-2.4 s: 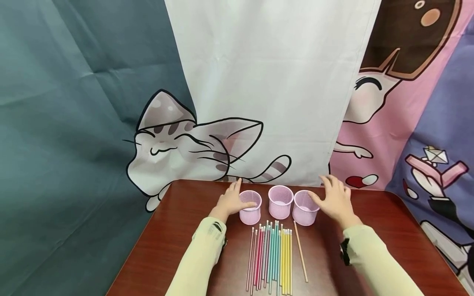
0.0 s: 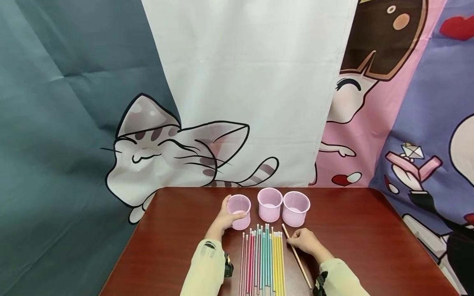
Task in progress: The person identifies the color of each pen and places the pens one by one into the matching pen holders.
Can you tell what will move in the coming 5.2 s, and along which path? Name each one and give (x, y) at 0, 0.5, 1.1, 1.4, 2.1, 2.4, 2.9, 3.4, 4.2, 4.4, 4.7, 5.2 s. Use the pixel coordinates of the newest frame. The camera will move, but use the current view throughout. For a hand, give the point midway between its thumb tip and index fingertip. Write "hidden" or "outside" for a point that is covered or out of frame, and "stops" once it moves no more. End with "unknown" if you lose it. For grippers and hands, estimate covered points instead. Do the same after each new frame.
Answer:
yellow pencil: (297, 257) (294, 252) (295, 240) (296, 230) (302, 203) (308, 193) (309, 182) (307, 188) (303, 194) stops
right hand: (292, 245) (288, 238) (290, 226) (293, 216) (305, 192) (312, 182) (314, 176) (313, 183) (311, 188) stops

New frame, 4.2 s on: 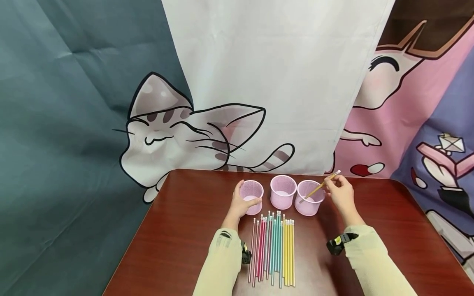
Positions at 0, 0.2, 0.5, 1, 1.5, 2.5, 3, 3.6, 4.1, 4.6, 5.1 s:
right hand: (328, 180) (327, 181) (326, 180) (324, 180) (325, 179) (329, 180) (328, 181) (318, 185) (299, 232) stops

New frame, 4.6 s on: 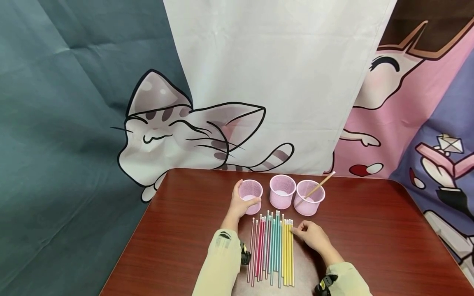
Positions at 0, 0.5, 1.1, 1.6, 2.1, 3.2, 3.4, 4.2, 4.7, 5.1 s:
yellow pencil: (293, 252) (293, 254) (296, 252) (299, 249) (300, 240) (303, 221) (304, 218) (309, 200) (313, 191) (318, 181)
right hand: (296, 233) (297, 235) (297, 234) (298, 231) (299, 222) (302, 199) (303, 196) (309, 180) (315, 171) (323, 164)

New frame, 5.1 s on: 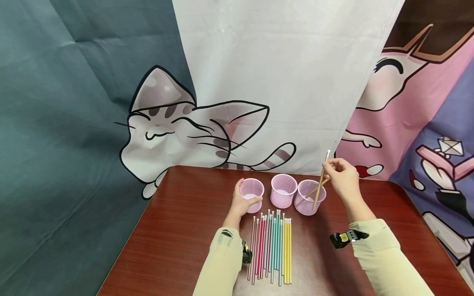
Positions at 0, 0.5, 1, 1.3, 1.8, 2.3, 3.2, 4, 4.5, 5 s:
right hand: (326, 163) (336, 163) (336, 179) (333, 183) (333, 184) (331, 183) (305, 204) (294, 232) stops

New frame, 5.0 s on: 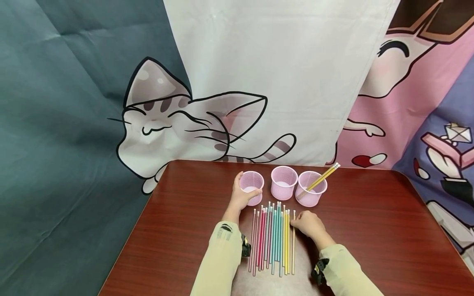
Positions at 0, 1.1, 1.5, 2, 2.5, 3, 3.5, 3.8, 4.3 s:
yellow pencil: (293, 243) (302, 239) (301, 237) (301, 231) (304, 220) (307, 209) (312, 194) (316, 187) (328, 170)
right hand: (296, 226) (298, 221) (296, 218) (297, 210) (300, 199) (305, 187) (313, 174) (319, 167) (337, 157)

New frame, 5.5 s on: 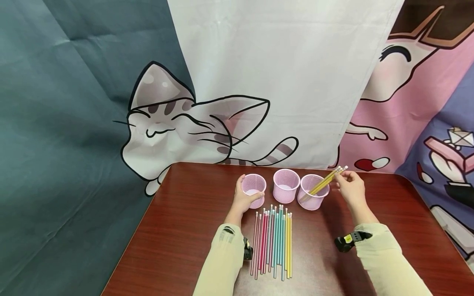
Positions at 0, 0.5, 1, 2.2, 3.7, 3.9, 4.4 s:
yellow pencil: (291, 245) (291, 245) (291, 245) (291, 245) (301, 245) (301, 246) (300, 242)
right hand: (338, 175) (338, 178) (338, 180) (299, 220) (295, 229) (296, 228) (297, 225)

